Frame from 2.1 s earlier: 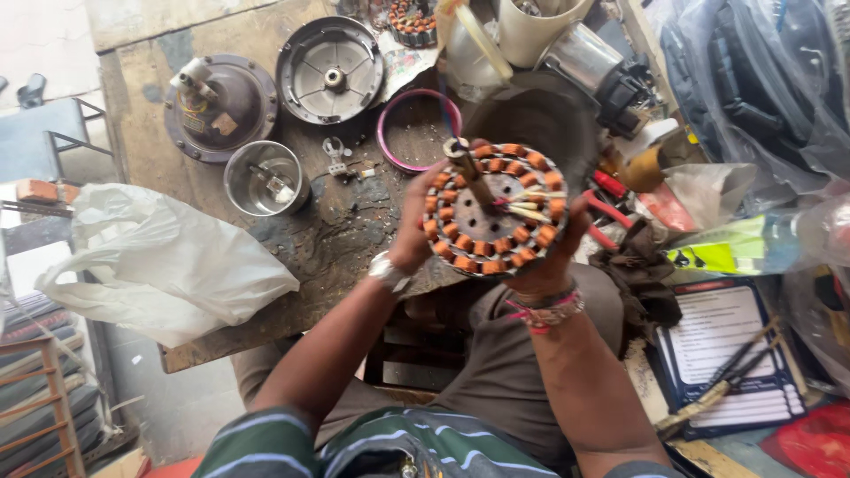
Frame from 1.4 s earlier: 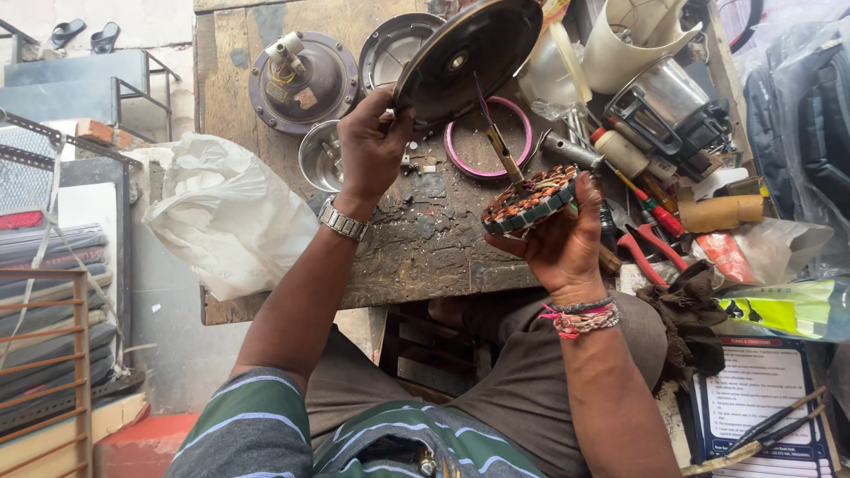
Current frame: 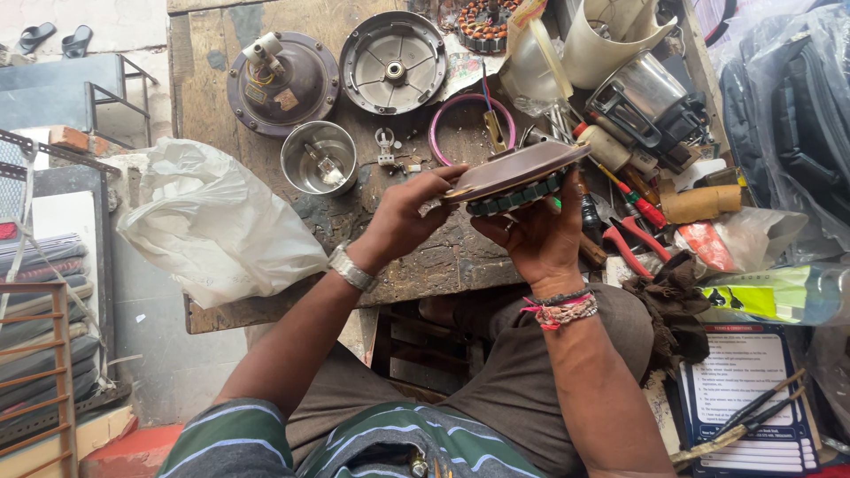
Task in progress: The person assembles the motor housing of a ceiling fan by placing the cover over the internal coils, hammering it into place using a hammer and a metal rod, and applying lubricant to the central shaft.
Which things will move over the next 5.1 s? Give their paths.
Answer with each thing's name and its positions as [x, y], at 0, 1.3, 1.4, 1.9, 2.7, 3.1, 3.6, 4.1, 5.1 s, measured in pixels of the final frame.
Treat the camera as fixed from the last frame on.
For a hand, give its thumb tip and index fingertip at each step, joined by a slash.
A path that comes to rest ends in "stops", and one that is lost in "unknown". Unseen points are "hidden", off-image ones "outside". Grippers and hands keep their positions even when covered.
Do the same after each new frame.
brown fan motor cover with orange tabs: [515, 171] [465, 213] [465, 212] [460, 220] stops
left hand: [450, 210]/[451, 191] [442, 221]/[432, 191] [441, 221]/[430, 190] [439, 228]/[428, 197] [472, 219]/[467, 207] [469, 220]/[462, 210] [470, 219]/[461, 211] [467, 216]/[460, 205] [469, 210]/[463, 202]
right hand: [581, 176]/[512, 166] [496, 202]/[511, 180] [493, 201]/[509, 178] [488, 216]/[507, 184] [500, 217]/[500, 200] [504, 221]/[503, 176] [476, 298]/[491, 281] [455, 315]/[459, 313] [568, 162]/[573, 141]

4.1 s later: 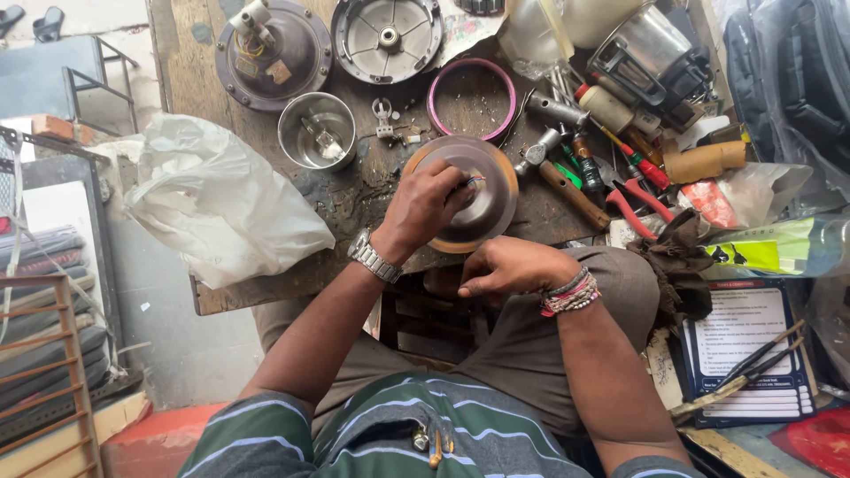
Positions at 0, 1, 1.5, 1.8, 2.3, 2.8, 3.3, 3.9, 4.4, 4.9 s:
short metal pipe: [558, 110] [552, 109] [578, 92] [558, 136] [477, 163] [466, 168] [463, 182] [464, 177] [454, 172] [456, 177]
ball-peen hammer with wooden handle: [563, 185] [563, 185] [563, 185] [563, 185] [563, 185] [563, 185] [563, 185] [547, 178] [546, 172] [535, 210]
left hand: [472, 192]/[464, 180] [472, 185]/[466, 178] [470, 182]/[465, 167] [473, 182]/[470, 175] [468, 185]/[468, 178] [458, 204]/[447, 151] [468, 204]/[466, 175] [473, 196]/[470, 164] [469, 192]/[467, 160] [471, 199]/[468, 168]
right hand: [464, 293]/[467, 290] [571, 130]/[576, 108] [581, 94]/[598, 67] [590, 127]/[617, 110] [492, 156]/[503, 137] [468, 177]/[477, 150] [482, 201]/[484, 148] [568, 186]/[572, 183] [553, 182]/[575, 165] [564, 254]/[589, 214]

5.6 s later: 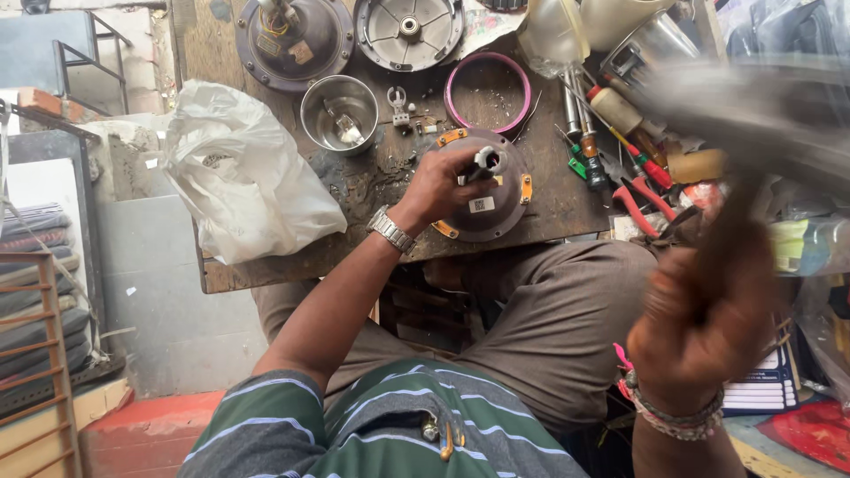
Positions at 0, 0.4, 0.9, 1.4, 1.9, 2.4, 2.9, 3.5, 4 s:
short metal pipe: [481, 165] [479, 169] [480, 171] [488, 176] [485, 174] [491, 178] [488, 182] [482, 175] [481, 182]
ball-peen hammer with wooden handle: [737, 193] [606, 188] [543, 210] [652, 170] [581, 168] [611, 154] [553, 186] [674, 187] [631, 206]
left hand: [493, 189]/[492, 161] [492, 190]/[491, 160] [493, 193]/[494, 161] [495, 194]/[498, 170] [493, 199]/[498, 171] [491, 207]/[498, 174] [493, 209]/[500, 180] [501, 196]/[493, 169] [498, 199]/[490, 170]
right hand: [640, 261]/[718, 222] [610, 254]/[648, 203] [552, 256]/[571, 208] [630, 252]/[681, 204] [593, 234]/[630, 178] [627, 246]/[654, 203] [551, 238]/[565, 192] [628, 275]/[671, 240] [617, 278]/[664, 230]

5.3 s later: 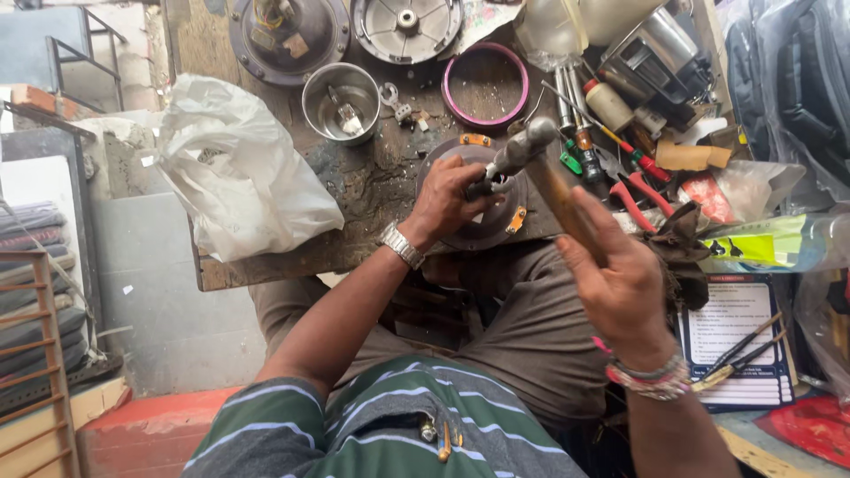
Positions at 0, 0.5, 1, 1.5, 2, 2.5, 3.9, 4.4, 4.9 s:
short metal pipe: [485, 185] [488, 183] [495, 194] [491, 198] [486, 192] [488, 165] [325, 189] stops
ball-peen hammer with wooden handle: [552, 189] [555, 176] [537, 188] [530, 190] [571, 172] [569, 174] [589, 188] stops
left hand: [498, 201]/[491, 176] [495, 209]/[491, 184] [494, 211]/[494, 182] [485, 216]/[492, 187] [487, 211]/[489, 186] [504, 191]/[500, 167] [475, 223]/[440, 160] [461, 154]/[461, 153] [458, 144]/[486, 166]
right hand: [568, 244]/[587, 198] [571, 230]/[581, 200] [558, 251]/[570, 205] [542, 248]/[553, 198] [580, 209]/[579, 181] [577, 200]/[578, 183] [504, 203]/[506, 193] [542, 167]/[550, 143] [463, 241]/[516, 160]

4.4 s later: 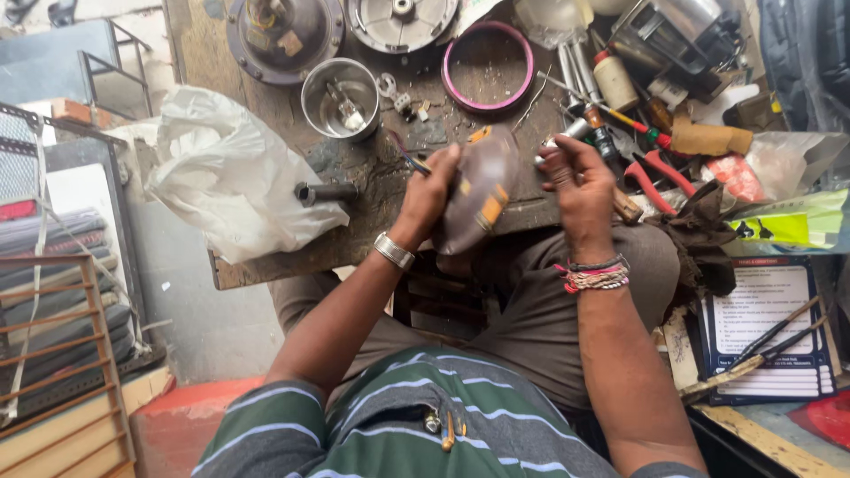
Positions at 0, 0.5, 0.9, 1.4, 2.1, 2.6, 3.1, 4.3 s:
copper-wound fan stator with shaft: hidden [489, 191] [477, 184] [473, 180] [484, 194] [487, 196] [507, 199] [522, 190]
brown fan motor cover with orange tabs: [478, 190] [472, 185] [460, 180] [456, 174] [467, 187] [470, 188] [492, 180] [504, 170]
left hand: [462, 150]/[464, 149] [457, 141]/[489, 161] [451, 143]/[486, 166] [445, 140]/[480, 165] [460, 152]/[487, 172] [465, 154]/[490, 177] [470, 144]/[482, 167] [457, 137]/[486, 160]
right hand: [545, 160]/[553, 135] [464, 240]/[511, 156] [473, 223]/[506, 173] [495, 202]/[512, 225] [529, 161]/[512, 153] [522, 163]/[508, 160] [536, 180]/[513, 156] [504, 208]/[550, 137]

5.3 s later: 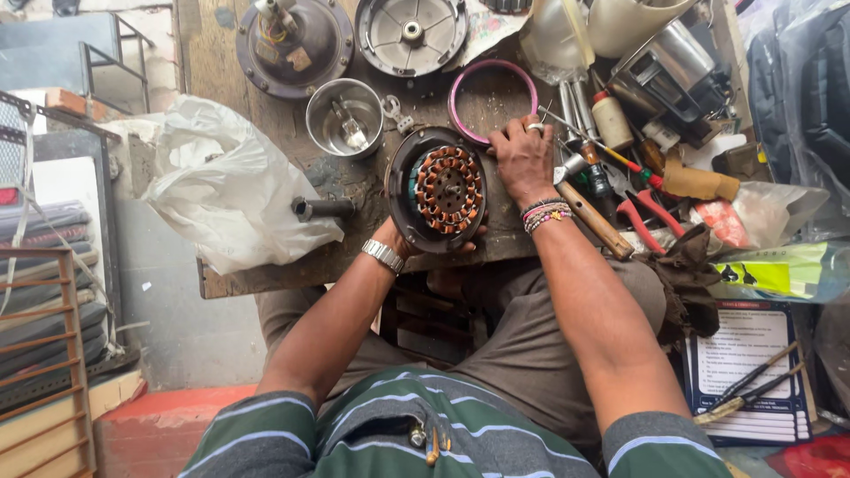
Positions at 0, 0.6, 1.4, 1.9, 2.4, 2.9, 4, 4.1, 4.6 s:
copper-wound fan stator with shaft: [446, 190] [447, 185] [450, 181] [449, 185] [468, 199] [492, 203] [489, 205] [489, 206] [474, 201]
brown fan motor cover with orange tabs: [433, 190] [435, 188] [435, 189] [435, 191] [446, 201] [466, 202] [461, 202] stops
pink rotor ring: [493, 102] [478, 156] [445, 186] [442, 190] [461, 201] [480, 205] [478, 206] [478, 207] [472, 200]
left hand: [427, 165]/[475, 183] [437, 177]/[470, 189] [439, 186]/[460, 196] [438, 190]/[459, 199] [440, 170]/[472, 171] [455, 179]/[488, 194] [465, 181]/[489, 188] [462, 179]/[489, 188] [451, 169]/[483, 166]
right hand: [493, 148]/[494, 137] [494, 216]/[487, 196] [456, 236]/[453, 222] [445, 247]/[449, 229] [445, 251]/[493, 153] [459, 253]/[502, 154] [456, 257]/[500, 156] [454, 255]/[501, 155] [490, 218]/[535, 155]

